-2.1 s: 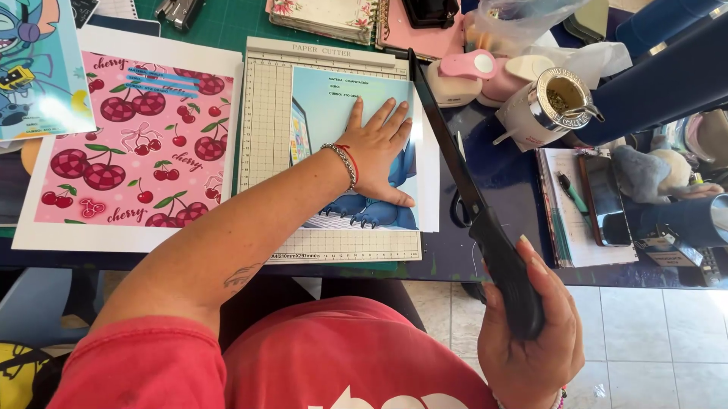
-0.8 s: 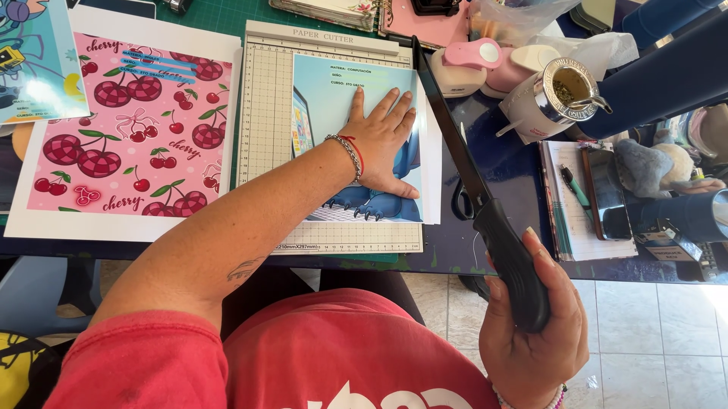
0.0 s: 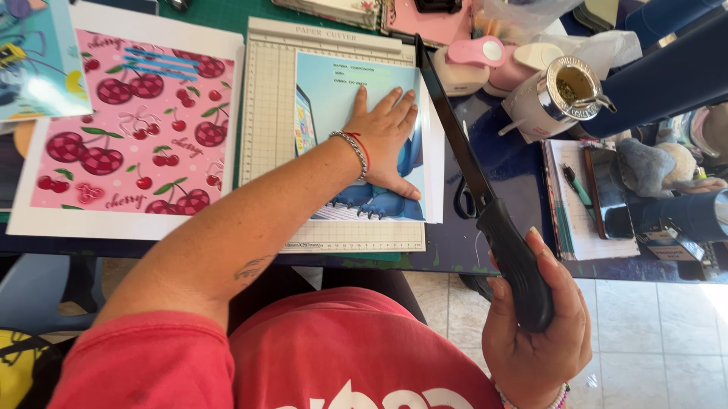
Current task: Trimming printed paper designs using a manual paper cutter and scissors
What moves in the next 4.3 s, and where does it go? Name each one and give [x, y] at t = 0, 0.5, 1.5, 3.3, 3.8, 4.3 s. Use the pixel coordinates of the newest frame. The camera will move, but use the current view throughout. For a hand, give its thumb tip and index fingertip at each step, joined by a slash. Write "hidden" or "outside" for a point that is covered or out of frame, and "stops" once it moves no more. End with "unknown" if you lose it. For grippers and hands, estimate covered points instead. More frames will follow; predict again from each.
blue Stitch-at-computer print: [358, 136] [355, 138] [363, 141] outside [21, 50] [21, 50]
pink cherry print sheet: [132, 123] [132, 123] [132, 123] [132, 123] [135, 135] outside
black paper cutter blade arm: [482, 194] [454, 205] [434, 178] hidden hidden hidden
left hand: [421, 201]/[418, 107] [416, 207]/[415, 106] [420, 206]/[420, 104] [12, 58]/[31, 25] [195, 211]/[200, 186] outside
right hand: [503, 277]/[546, 262] [463, 303]/[490, 286] [436, 292]/[453, 254] unknown

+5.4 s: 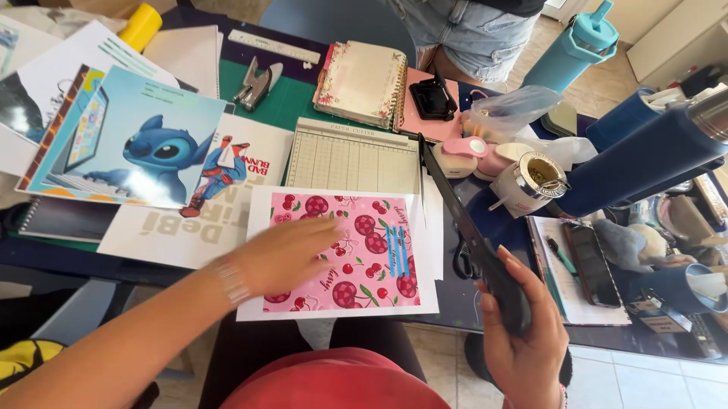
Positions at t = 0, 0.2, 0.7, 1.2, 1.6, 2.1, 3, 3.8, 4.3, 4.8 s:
pink cherry print sheet: [339, 252] [342, 253] [356, 213] [352, 207] stops
black paper cutter blade arm: [470, 233] [469, 233] [457, 241] [451, 242] stops
left hand: [327, 267]/[344, 233] [409, 281]/[401, 210] [415, 259]/[420, 180] [413, 251]/[417, 174] [413, 248]/[416, 173] [412, 249]/[415, 174] [412, 250]/[416, 175] [415, 257]/[416, 176] stops
right hand: [491, 297]/[508, 266] [488, 300]/[511, 267] [469, 313]/[486, 290] [465, 316]/[481, 297] [464, 318]/[478, 297] [465, 315]/[480, 297] [465, 319]/[479, 299] stops

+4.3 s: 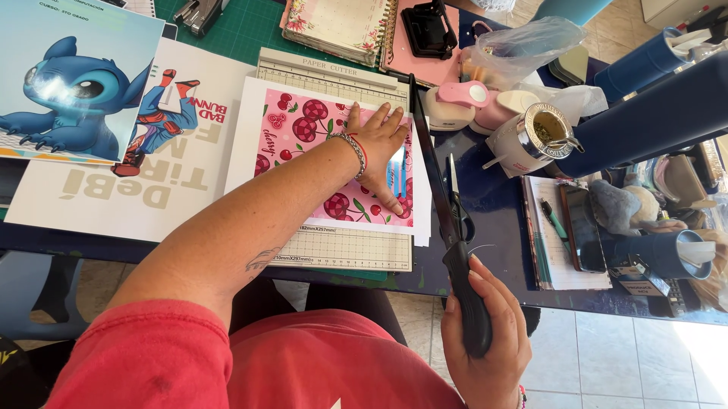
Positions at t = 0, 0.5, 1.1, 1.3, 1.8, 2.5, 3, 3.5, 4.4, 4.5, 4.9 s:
pink cherry print sheet: [330, 158] [329, 158] [328, 159] [329, 159] [332, 158] [339, 163] [335, 165] [337, 167] [299, 210] [301, 211] [299, 193]
black paper cutter blade arm: [442, 209] [442, 210] [443, 212] [443, 211] [444, 214] [430, 200] [423, 202] [419, 203] [460, 219] [461, 218] [459, 211]
left hand: [401, 219]/[407, 124] [400, 219]/[407, 124] [399, 220]/[407, 125] [400, 219]/[408, 124] [400, 219]/[413, 123] [403, 220]/[413, 126] [403, 223]/[415, 124] [404, 221]/[416, 124] [342, 175]/[311, 131] [326, 187]/[329, 162] [336, 212]/[325, 157]
right hand: [453, 299]/[473, 279] [452, 299]/[472, 279] [452, 300]/[471, 280] [453, 299]/[472, 279] [448, 304]/[466, 284] [424, 305]/[449, 266] [419, 314]/[436, 275] [410, 314]/[426, 280] [457, 310]/[493, 283] [463, 305]/[493, 279] [464, 294]/[496, 260]

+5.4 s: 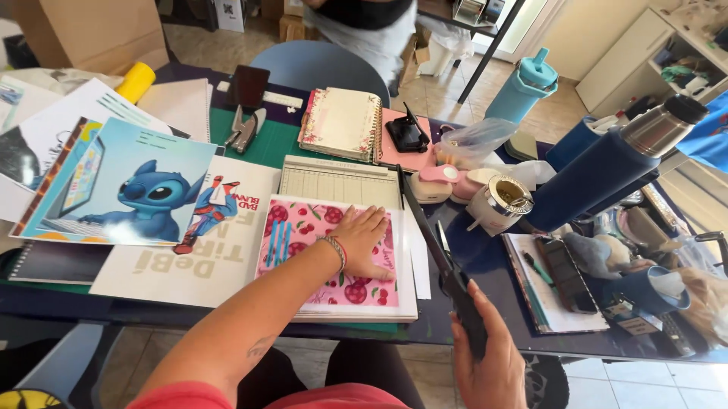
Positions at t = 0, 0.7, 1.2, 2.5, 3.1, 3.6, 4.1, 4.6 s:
pink cherry print sheet: [334, 257] [348, 239] stops
left hand: [395, 280]/[388, 219] [408, 260]/[399, 204] [407, 260]/[398, 204] [407, 259]/[398, 204] [407, 262]/[399, 203] stops
right hand: [455, 328]/[480, 296] [450, 329]/[464, 312] [447, 335]/[460, 318] [447, 337]/[460, 321] [447, 335]/[462, 319] [453, 332]/[468, 311] [453, 334]/[467, 315] [449, 337]/[465, 319]

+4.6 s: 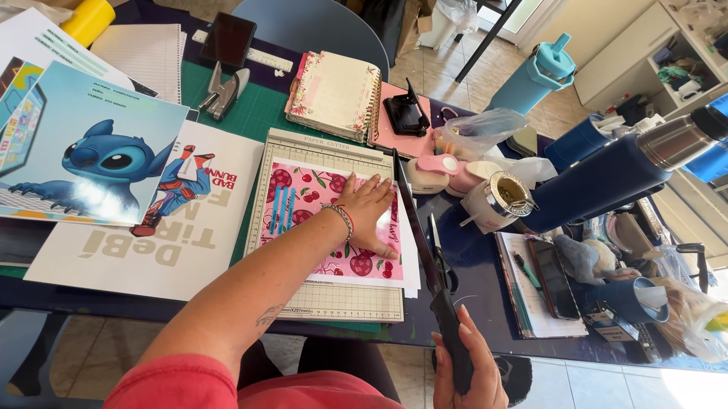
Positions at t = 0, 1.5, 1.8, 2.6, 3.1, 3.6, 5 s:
black paper cutter blade arm: [430, 266] [426, 269] [425, 267] [415, 264] [409, 263] [404, 265] [453, 267]
left hand: [398, 261]/[395, 190] [395, 268]/[393, 193] [391, 271]/[392, 193] [393, 271]/[392, 189] [396, 272]/[394, 192] [396, 272]/[395, 190] [390, 233]/[393, 191]
right hand: [442, 347]/[460, 330] [438, 358]/[459, 338] [435, 356]/[457, 337] [399, 359]/[434, 317] [405, 362]/[424, 326] [398, 365]/[417, 332] [482, 323]/[500, 305]

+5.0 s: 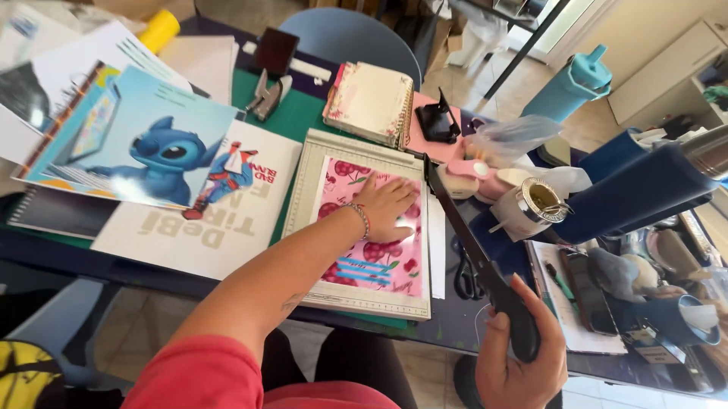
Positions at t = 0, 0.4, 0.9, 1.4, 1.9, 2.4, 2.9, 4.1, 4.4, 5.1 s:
left hand: [414, 232]/[419, 193] [423, 230]/[422, 189] [421, 229]/[422, 189] [422, 229]/[422, 189] [422, 229]/[422, 188] [422, 229]/[421, 188] [422, 229]/[422, 188] [420, 265]/[421, 187] stops

